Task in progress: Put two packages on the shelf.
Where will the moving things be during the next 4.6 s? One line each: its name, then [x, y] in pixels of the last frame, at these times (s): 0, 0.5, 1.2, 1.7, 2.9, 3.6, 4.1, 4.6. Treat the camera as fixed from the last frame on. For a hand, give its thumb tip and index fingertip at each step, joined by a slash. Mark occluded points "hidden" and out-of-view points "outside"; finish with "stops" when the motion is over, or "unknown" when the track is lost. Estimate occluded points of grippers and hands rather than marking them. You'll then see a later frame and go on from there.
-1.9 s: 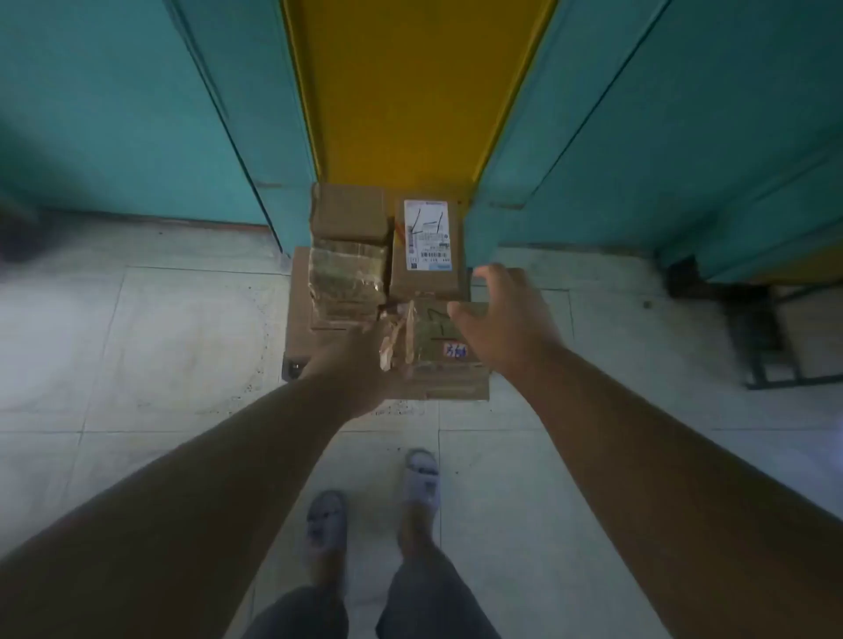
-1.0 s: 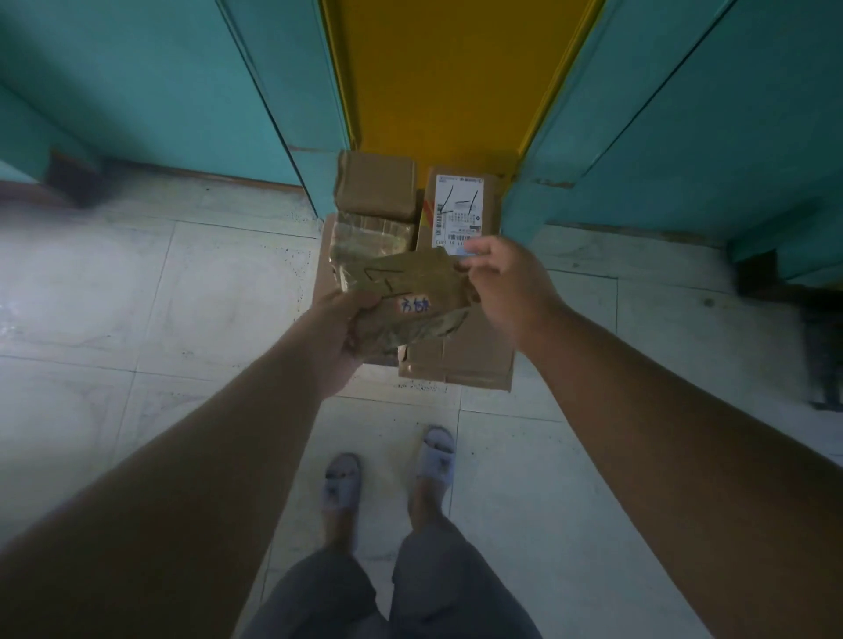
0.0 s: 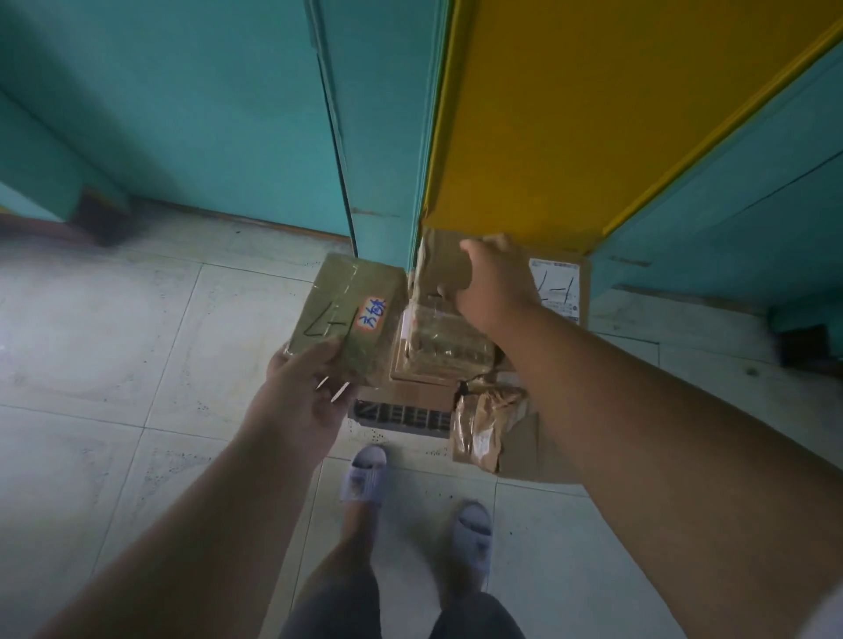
flat taped parcel marked 1-7 with small sticker: [348, 318] [350, 307] [576, 309] hidden outside hidden hidden hidden
small cardboard box with white label marked 1-6: [450, 264] [450, 232] outside hidden hidden hidden hidden hidden
left hand: [340, 348]/[331, 336] [344, 335]/[328, 319] [549, 396]/[534, 327] outside outside unknown
right hand: [453, 291]/[467, 238] [452, 269]/[465, 192] outside unknown

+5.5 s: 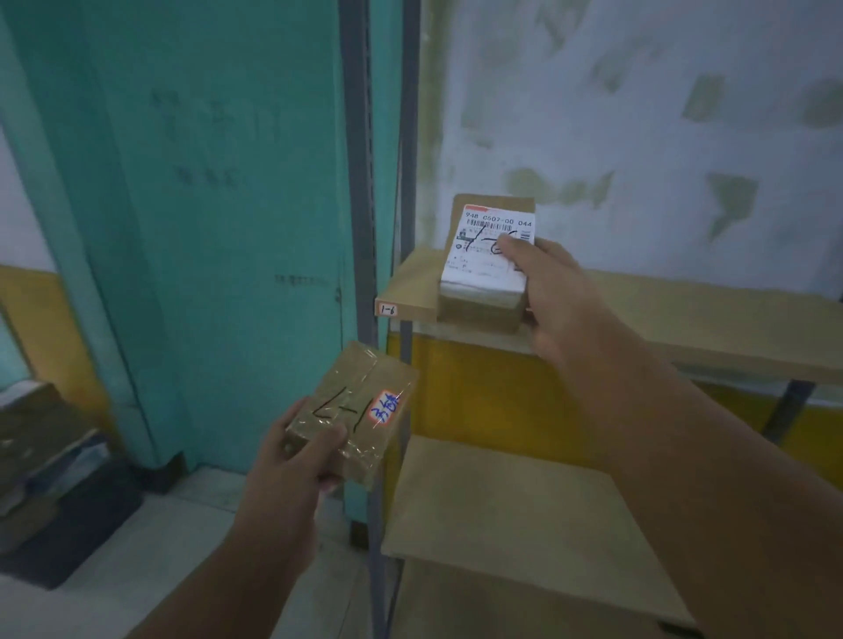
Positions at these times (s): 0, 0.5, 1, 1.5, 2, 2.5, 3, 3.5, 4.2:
flat taped parcel marked 1-7 with small sticker: [352, 410] [330, 372] [340, 365] [391, 388] [430, 452] [452, 517] [444, 512] [418, 509] [422, 497]
small cardboard box with white label marked 1-6: [487, 261] [425, 259] [428, 271] [428, 271] [428, 271] [428, 271] hidden hidden hidden
left hand: [343, 430]/[328, 399] [322, 391]/[306, 365] [322, 382]/[310, 352] [357, 394]/[363, 364] [428, 475]/[410, 436] [433, 525]/[417, 500] [436, 531]/[418, 533] [411, 558]/[392, 548] [403, 569]/[381, 553]
right hand: [496, 243]/[506, 243] [430, 227]/[434, 242] [451, 211]/[476, 220] [418, 366]/[425, 329] [448, 465]/[476, 453] [460, 506]/[467, 481] [451, 504]/[453, 488] [423, 497]/[430, 485] [412, 524]/[420, 492]

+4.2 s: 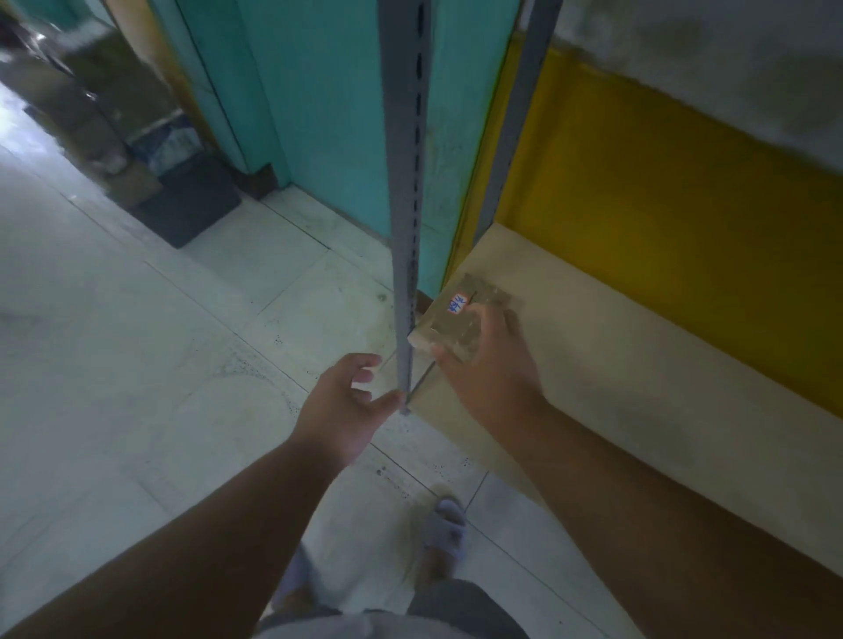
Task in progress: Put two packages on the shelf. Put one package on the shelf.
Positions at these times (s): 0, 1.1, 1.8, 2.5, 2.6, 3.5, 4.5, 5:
small parcel in yellowish tape marked 1-6: hidden [44, 37] [44, 37] [44, 37] [44, 37] [36, 26] outside [20, 24]
brown taped box with faint dark print: hidden hidden hidden [81, 33] [81, 33] [81, 33] [102, 66] [87, 57]
left hand: [403, 390]/[384, 359] outside outside outside outside [9, 27]/[43, 11] outside/[6, 29] outside/[20, 32]
right hand: [434, 345]/[464, 308] outside outside outside outside outside/[30, 15] [47, 61]/[72, 47] [36, 45]/[55, 20]

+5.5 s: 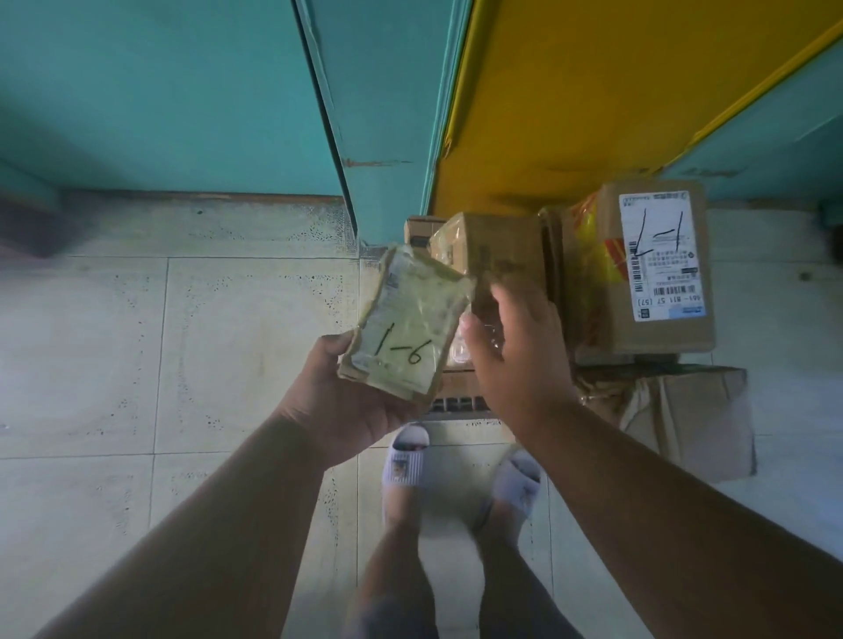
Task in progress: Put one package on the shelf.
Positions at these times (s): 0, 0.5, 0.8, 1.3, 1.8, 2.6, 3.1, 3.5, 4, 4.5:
small parcel in yellowish tape marked 1-6: [407, 324] [532, 329] [834, 412] hidden hidden hidden hidden hidden hidden hidden
brown taped box with faint dark print: [495, 270] [484, 289] stops
left hand: [371, 335]/[425, 334] [475, 371]/[489, 359] [809, 529]/[779, 457] unknown
right hand: [466, 313]/[486, 276] [565, 284]/[587, 263] outside unknown

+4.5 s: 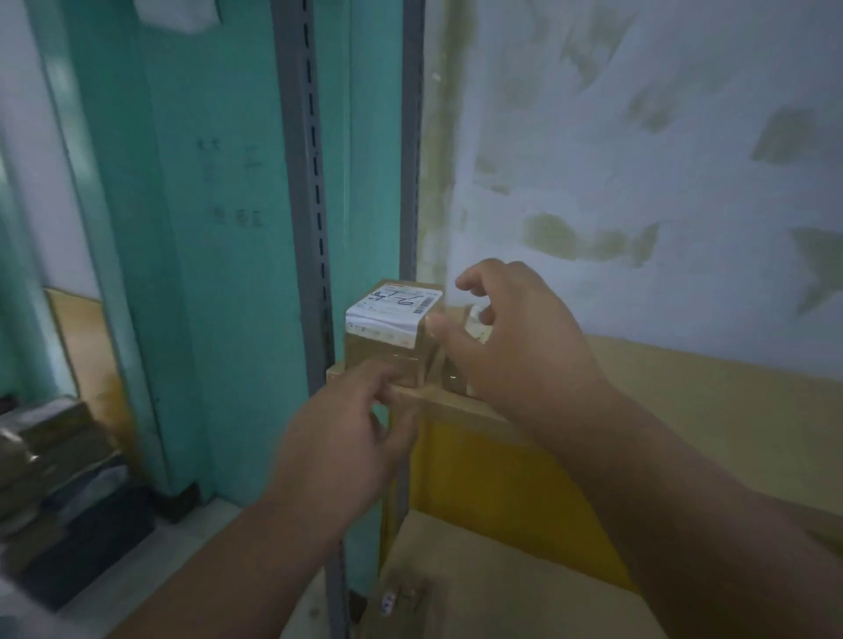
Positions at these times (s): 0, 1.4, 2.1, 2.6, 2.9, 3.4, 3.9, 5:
left hand: [419, 407]/[414, 381] outside outside outside outside outside outside outside
right hand: [432, 310]/[451, 280] outside outside outside outside outside/[8, 441] outside outside

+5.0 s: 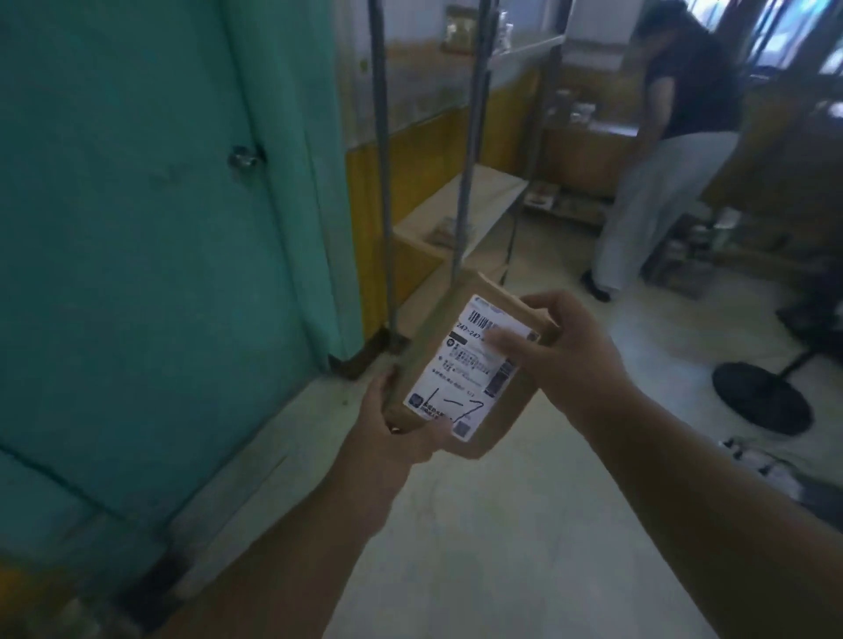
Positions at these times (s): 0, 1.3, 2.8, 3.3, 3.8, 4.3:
cardboard box with white shipping label marked 1-7: [468, 365] [636, 178] [473, 187] [483, 171] [514, 152] hidden
left hand: [455, 426]/[405, 364] [624, 201]/[606, 196] [480, 203]/[485, 208] [490, 199]/[484, 205] [526, 234]/[513, 242] [505, 315]/[492, 331]
right hand: [490, 336]/[513, 313] [644, 169]/[653, 153] [464, 196]/[445, 185] [479, 184]/[463, 179] [529, 203]/[509, 199] [499, 250]/[469, 244]

